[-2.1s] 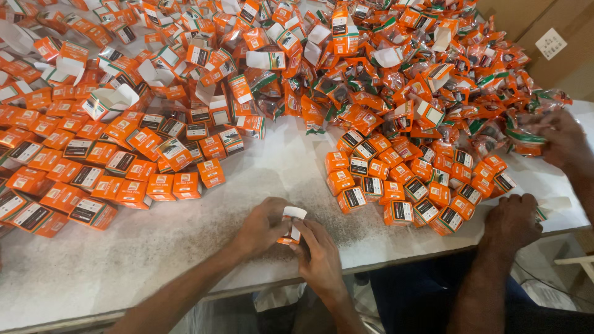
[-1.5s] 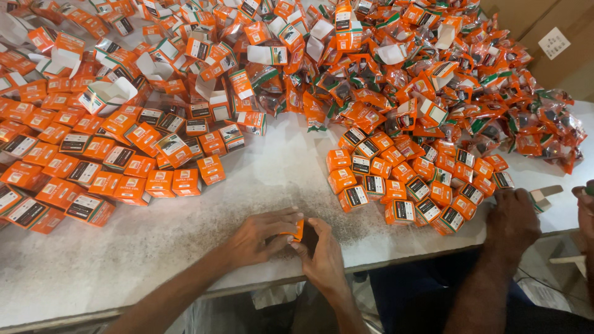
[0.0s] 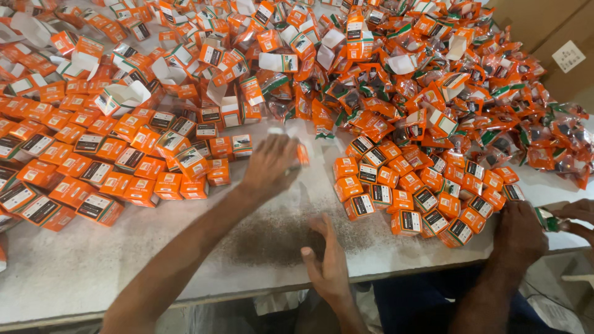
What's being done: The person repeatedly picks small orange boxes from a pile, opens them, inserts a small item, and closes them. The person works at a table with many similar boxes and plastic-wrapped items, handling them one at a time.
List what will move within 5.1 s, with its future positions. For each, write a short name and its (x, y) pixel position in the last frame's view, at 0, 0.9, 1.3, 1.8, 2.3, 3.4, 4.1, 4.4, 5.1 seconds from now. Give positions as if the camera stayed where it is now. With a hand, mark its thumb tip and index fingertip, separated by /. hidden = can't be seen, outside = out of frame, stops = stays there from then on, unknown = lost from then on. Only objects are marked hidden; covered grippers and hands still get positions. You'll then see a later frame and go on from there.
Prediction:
small orange box: (299, 153) (303, 233) (301, 235) (307, 231) (306, 232) (302, 233) (304, 240) (302, 235) (164, 171)
orange plastic-wrapped item: (323, 119) (316, 164) (278, 192) (303, 237) hidden hidden hidden hidden hidden
left hand: (297, 169)/(294, 144) (313, 172)/(318, 152) (272, 207)/(273, 190) (291, 249)/(301, 232) (303, 239)/(304, 233) (299, 234)/(303, 217) (291, 254)/(298, 242) (285, 249)/(299, 234) (200, 170)/(187, 149)
right hand: (303, 247)/(327, 214) (296, 251)/(310, 227) (291, 256)/(310, 232) (294, 256)/(308, 230) (296, 255)/(310, 234) (295, 252)/(307, 234) (295, 251)/(322, 240) (297, 250)/(324, 222) (300, 248)/(324, 219)

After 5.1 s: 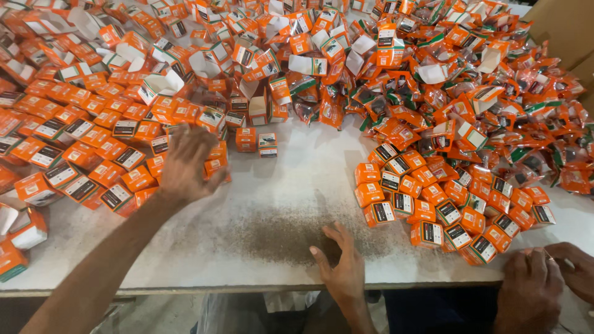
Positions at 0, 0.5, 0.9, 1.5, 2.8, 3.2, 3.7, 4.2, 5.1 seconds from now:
small orange box: (162, 85) (171, 59) (341, 239) (322, 237) (316, 235) (316, 233) (319, 239) (320, 240) hidden
orange plastic-wrapped item: (330, 110) (330, 110) (330, 110) (331, 155) (312, 234) (314, 233) hidden hidden hidden
left hand: (222, 164)/(212, 143) (170, 63)/(174, 62) (334, 224)/(326, 216) (323, 163)/(329, 150) (315, 232)/(313, 225) (303, 229)/(315, 226) (313, 240)/(323, 228) (310, 253)/(316, 242) (261, 121)/(259, 110)
right hand: (312, 249)/(339, 223) (309, 250)/(332, 226) (320, 243)/(335, 229) (307, 251)/(327, 223) (304, 254)/(335, 224) (309, 250)/(319, 232) (311, 253)/(320, 234) (311, 251)/(337, 240) (308, 251)/(342, 221)

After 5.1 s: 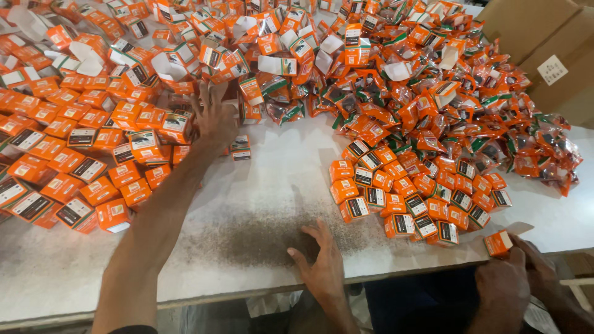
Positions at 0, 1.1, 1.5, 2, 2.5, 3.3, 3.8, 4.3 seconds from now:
small orange box: (227, 109) (303, 234) (301, 234) (307, 236) (305, 234) (299, 234) (301, 238) (306, 240)
orange plastic-wrapped item: hidden (288, 149) (269, 145) (302, 238) (304, 238) (298, 234) hidden hidden
orange plastic-wrapped item: (286, 111) (305, 161) (298, 175) stops
left hand: (234, 123)/(231, 112) (286, 165)/(288, 148) (274, 165)/(262, 147) (288, 247)/(300, 231) (300, 239)/(301, 221) (290, 221)/(300, 225) (290, 243)/(306, 226) (294, 252)/(302, 239)
right hand: (289, 251)/(321, 219) (295, 250)/(312, 223) (291, 253)/(308, 228) (296, 251)/(308, 227) (291, 255)/(306, 231) (293, 252)/(301, 234) (294, 252)/(303, 238) (295, 251)/(318, 239)

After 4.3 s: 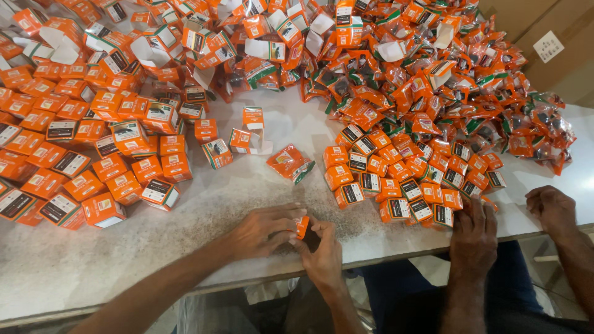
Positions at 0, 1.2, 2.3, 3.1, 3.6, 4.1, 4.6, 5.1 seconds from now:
small orange box: (302, 227) (180, 187) stops
small orange box: (245, 141) (289, 173) (300, 217) (306, 211) (306, 212) (300, 217) (298, 218) (301, 224)
orange plastic-wrapped item: (291, 163) (291, 163) (286, 180) (305, 215) (302, 218) (299, 220) hidden hidden
left hand: (290, 239)/(298, 227) (288, 195)/(284, 164) (289, 186)/(292, 172) (302, 229)/(306, 217) (304, 219)/(303, 212) (296, 215)/(295, 204) (291, 216)/(298, 211) (291, 223)/(302, 212)
right hand: (291, 238)/(314, 226) (299, 240)/(309, 210) (303, 233)/(317, 210) (306, 232)/(316, 207) (301, 236)/(316, 207) (300, 234)/(314, 209) (294, 236)/(299, 216) (294, 234)/(302, 224)

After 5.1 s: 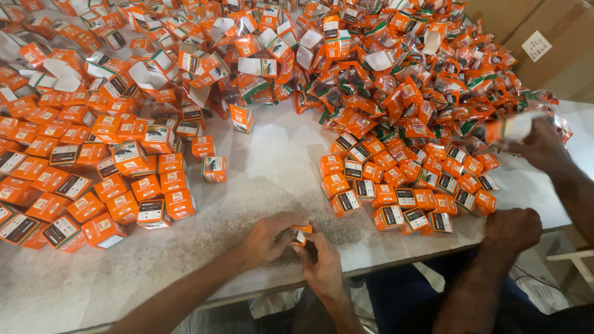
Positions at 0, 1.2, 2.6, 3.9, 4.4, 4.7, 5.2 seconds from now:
small orange box: (301, 235) (202, 188) stops
small orange box: (240, 118) (240, 118) (306, 231) (299, 228) (295, 231) (290, 231) (288, 231)
small orange box: (257, 67) (257, 67) (283, 128) (289, 194) stops
left hand: (293, 234)/(303, 222) (256, 138)/(243, 105) (277, 156)/(269, 117) (284, 245)/(294, 227) (282, 256)/(287, 230) (278, 245)/(283, 225) (288, 237)/(283, 211)
right hand: (296, 245)/(304, 234) (291, 249)/(323, 215) (294, 247)/(316, 215) (297, 252)/(298, 230) (286, 256)/(297, 231) stops

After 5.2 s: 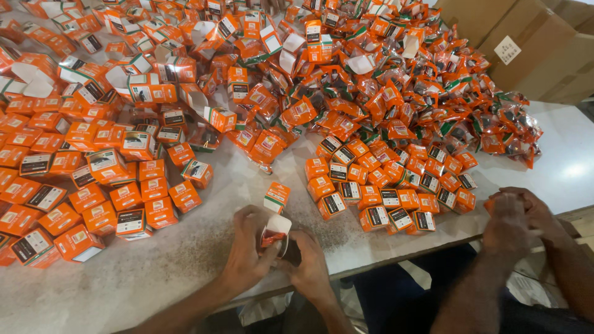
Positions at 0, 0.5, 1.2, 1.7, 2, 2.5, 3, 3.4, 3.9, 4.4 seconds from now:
small orange box: (276, 236) (275, 237) (276, 244) (282, 245) (267, 248) (194, 212) stops
small orange box: (276, 198) (276, 198) (276, 198) (276, 198) (276, 198) (290, 213) (283, 236) stops
orange plastic-wrapped item: (267, 148) (267, 148) (267, 148) (267, 148) (267, 148) (267, 148) (273, 142) (274, 178) (284, 247) (282, 238)
left hand: (276, 241)/(270, 216) (272, 251)/(276, 221) (273, 258)/(280, 239) (274, 264)/(274, 251) (262, 261)/(271, 238) (290, 221)/(306, 198) (277, 168)/(274, 137) (273, 190)/(277, 172) (274, 253)/(287, 236) (280, 246)/(284, 228)
right hand: (274, 263)/(284, 237) (274, 261)/(280, 237) (276, 258)/(297, 239) (277, 259)/(300, 241) (275, 262)/(301, 227) (304, 241)/(329, 213) (276, 255)/(291, 226) (273, 261)/(286, 232) (290, 259)/(289, 230) (277, 263)/(289, 232)

